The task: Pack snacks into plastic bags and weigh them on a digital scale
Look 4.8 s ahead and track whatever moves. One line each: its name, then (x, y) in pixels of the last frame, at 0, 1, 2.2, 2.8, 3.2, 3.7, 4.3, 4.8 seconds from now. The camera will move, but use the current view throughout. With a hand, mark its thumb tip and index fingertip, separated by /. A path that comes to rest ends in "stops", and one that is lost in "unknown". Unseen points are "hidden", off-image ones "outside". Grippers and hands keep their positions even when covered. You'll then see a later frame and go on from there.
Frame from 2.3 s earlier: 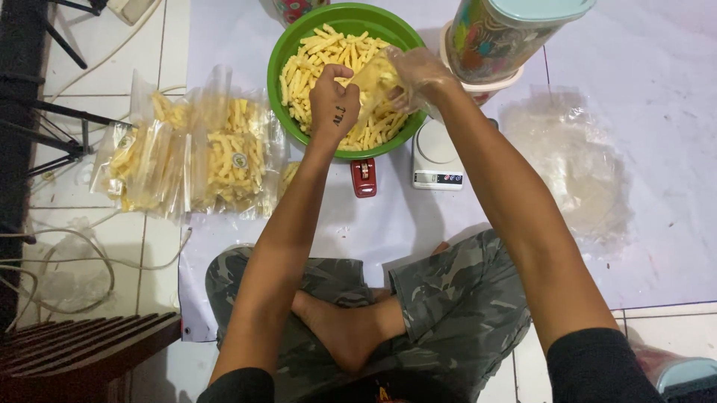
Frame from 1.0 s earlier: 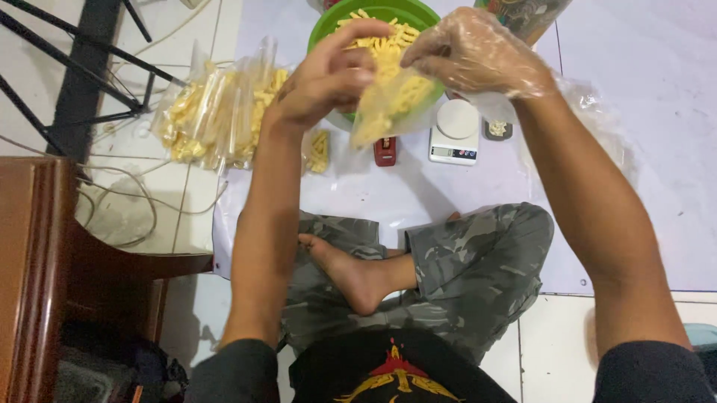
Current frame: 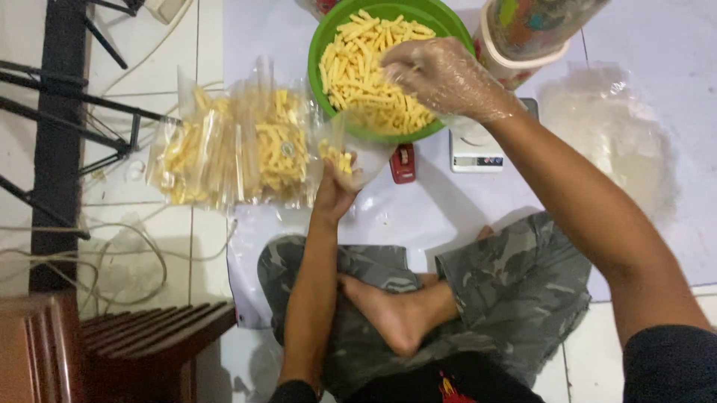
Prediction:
small clear plastic bag of yellow snack sticks: (350, 154) (351, 157) (351, 162) (343, 148) (349, 159) (398, 178) (480, 187) (488, 114)
yellow snack stick: hidden hidden hidden (361, 26) (343, 127) hidden hidden hidden
left hand: (326, 160)/(342, 151) (324, 155)/(339, 144) (324, 160)/(350, 159) (319, 156)/(343, 149) (317, 160)/(348, 156) (370, 178)/(400, 174) (410, 198)/(424, 201) (393, 207)/(397, 206)
right hand: (390, 66)/(381, 61) (376, 58)/(372, 51) (345, 54)/(323, 43) (362, 26)/(363, 17) (352, 125)/(343, 112) (409, 143)/(379, 96) (509, 163)/(497, 157) (520, 95)/(520, 102)

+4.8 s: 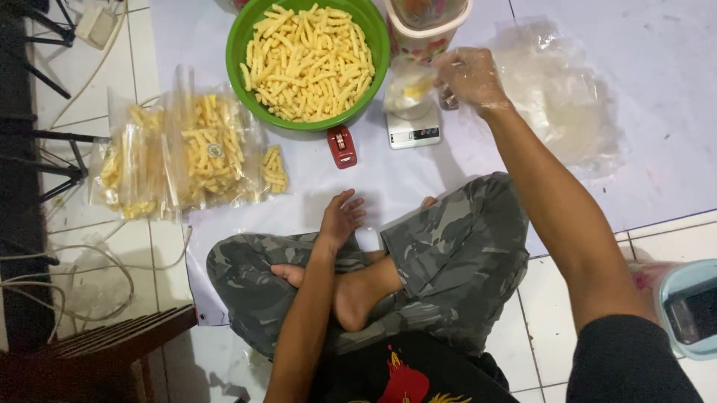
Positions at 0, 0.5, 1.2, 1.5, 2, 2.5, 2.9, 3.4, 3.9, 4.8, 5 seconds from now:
small clear plastic bag of yellow snack sticks: (411, 88) (410, 95) (410, 95) (410, 95) (419, 110) (403, 207) (393, 219) (363, 173) (363, 179) (354, 199) (359, 197)
left hand: (346, 193)/(353, 191) (346, 194)/(354, 192) (356, 182)/(362, 179) (358, 185)/(365, 180) (352, 194)/(361, 190) (365, 181)/(403, 187) (375, 226)/(390, 198) (357, 205)/(348, 159) (320, 221)/(317, 187) (317, 205)/(326, 201) (318, 212)/(325, 190)
right hand: (436, 64)/(436, 72) (440, 131)/(433, 106) (437, 146)/(447, 108) (429, 144)/(444, 107) (440, 81)/(431, 77) (405, 192)/(395, 194) (397, 226)/(382, 189) (407, 222)/(433, 161) (404, 177)/(404, 171) (415, 168)/(398, 149) (396, 171)/(389, 171)

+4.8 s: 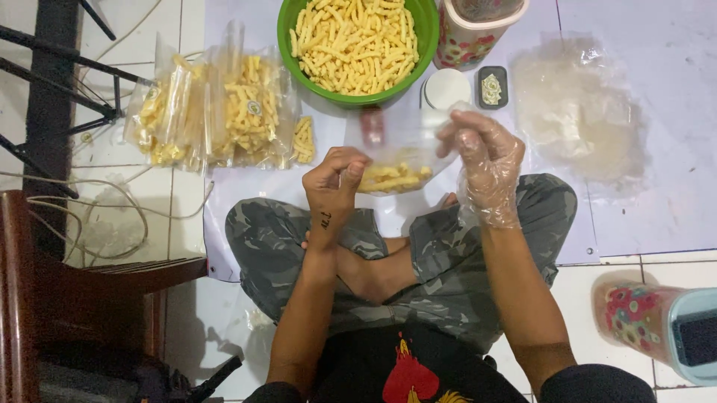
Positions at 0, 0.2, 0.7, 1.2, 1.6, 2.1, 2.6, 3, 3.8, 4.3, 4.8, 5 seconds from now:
small clear plastic bag of yellow snack sticks: (397, 162) (403, 160) (398, 161) (393, 162) (406, 159) (401, 158) (403, 156) (403, 165) (399, 165) (394, 176) stops
left hand: (361, 162)/(368, 161) (364, 165)/(370, 149) (358, 138)/(364, 133) (346, 137)/(356, 134) (352, 143)/(369, 144) (367, 142)/(363, 135) (358, 137)/(360, 130) (353, 140)/(364, 139) (392, 168)/(389, 125) (389, 155)/(392, 142) (364, 155)/(378, 143) (355, 152)/(376, 148)
right hand: (468, 135)/(451, 117) (449, 135)/(439, 136) (444, 133)/(438, 131) (442, 128)/(439, 126) (455, 121)/(455, 128) (441, 138)/(452, 131) (448, 128)/(455, 123) (445, 132)/(451, 135) (417, 143)/(417, 142) (414, 163)/(408, 142) (430, 145)/(422, 135) (440, 139)/(432, 135)

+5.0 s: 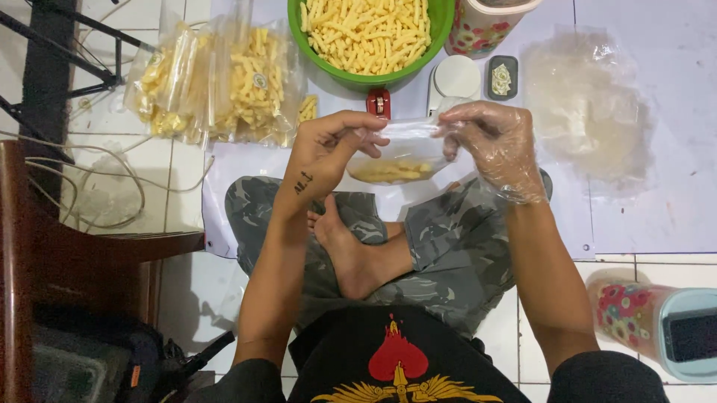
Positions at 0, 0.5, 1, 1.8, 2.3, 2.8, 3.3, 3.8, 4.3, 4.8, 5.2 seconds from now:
small clear plastic bag of yellow snack sticks: (398, 154) (401, 148) (398, 148) (403, 147) (405, 140) (409, 149) (409, 146) (412, 155) (409, 147) (410, 144) (407, 142)
left hand: (363, 127)/(386, 125) (379, 140)/(371, 133) (363, 123)/(380, 109) (368, 121)/(378, 113) (370, 126)/(377, 110) (367, 113)/(383, 111) (375, 118)/(385, 98) (363, 119)/(380, 114) (374, 117)/(376, 84) (374, 124)/(383, 120) (334, 89)/(344, 75)
right hand: (449, 121)/(441, 117) (438, 131)/(442, 120) (444, 125)/(448, 117) (447, 121)/(448, 114) (443, 132)/(451, 121) (453, 124)/(454, 116) (449, 132)/(459, 113) (461, 121)/(459, 120) (446, 135)/(454, 109) (437, 144)/(435, 120) (447, 127)/(445, 128)

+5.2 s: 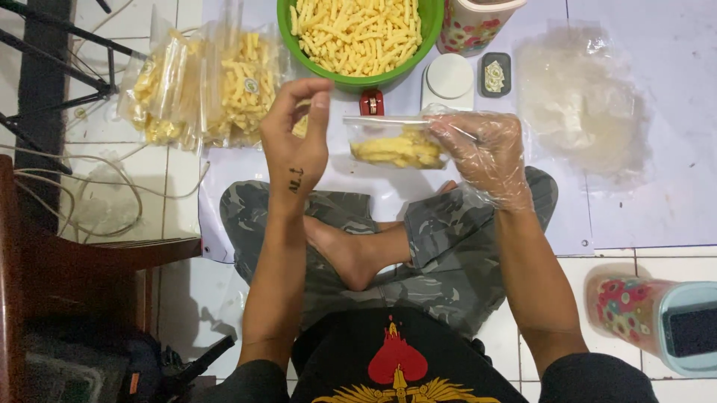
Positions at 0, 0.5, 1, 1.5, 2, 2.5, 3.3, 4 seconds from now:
small clear plastic bag of yellow snack sticks: (397, 143) (396, 152) (389, 146) (400, 120) (411, 110) (420, 113) (454, 119) (490, 95)
left hand: (319, 94)/(329, 80) (365, 123)/(377, 124) (363, 112)/(375, 117) (267, 98)/(284, 104) (263, 198)/(218, 196) (246, 224)/(226, 198) (315, 326)/(327, 304) (230, 189)/(214, 168)
right hand: (436, 128)/(434, 128) (439, 139)/(439, 145) (423, 142)/(422, 114) (431, 115)/(430, 114) (449, 100)/(448, 99) (459, 104)/(457, 101) (498, 111)/(487, 107) (543, 85)/(532, 83)

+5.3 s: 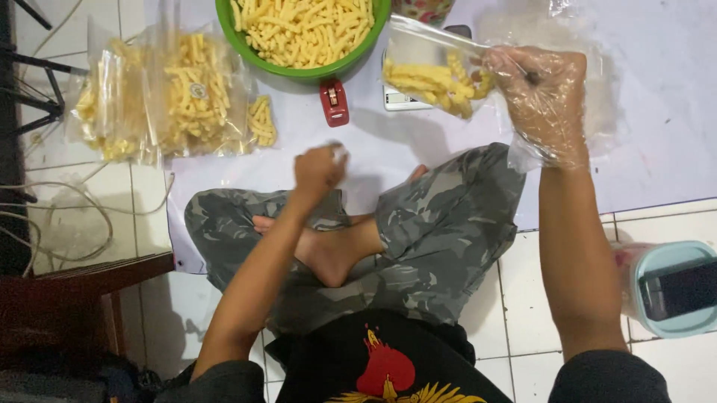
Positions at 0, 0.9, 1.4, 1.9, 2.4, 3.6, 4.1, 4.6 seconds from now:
small clear plastic bag of yellow snack sticks: (435, 74) (435, 98) (441, 95) (437, 97) (437, 100) (432, 103) (432, 107) (422, 109)
left hand: (346, 153)/(342, 149) (340, 106)/(333, 115) (339, 106)/(327, 117) (337, 117)/(338, 124) (338, 120)/(339, 125) (343, 104)/(339, 115) (340, 107)/(341, 112) (339, 108)/(339, 114)
right hand: (491, 55)/(484, 52) (477, 87)/(474, 92) (482, 84)/(479, 91) (476, 88)/(474, 93) (476, 89)/(474, 94) (467, 91)/(465, 97) (468, 96)/(467, 102) (458, 98)/(457, 101)

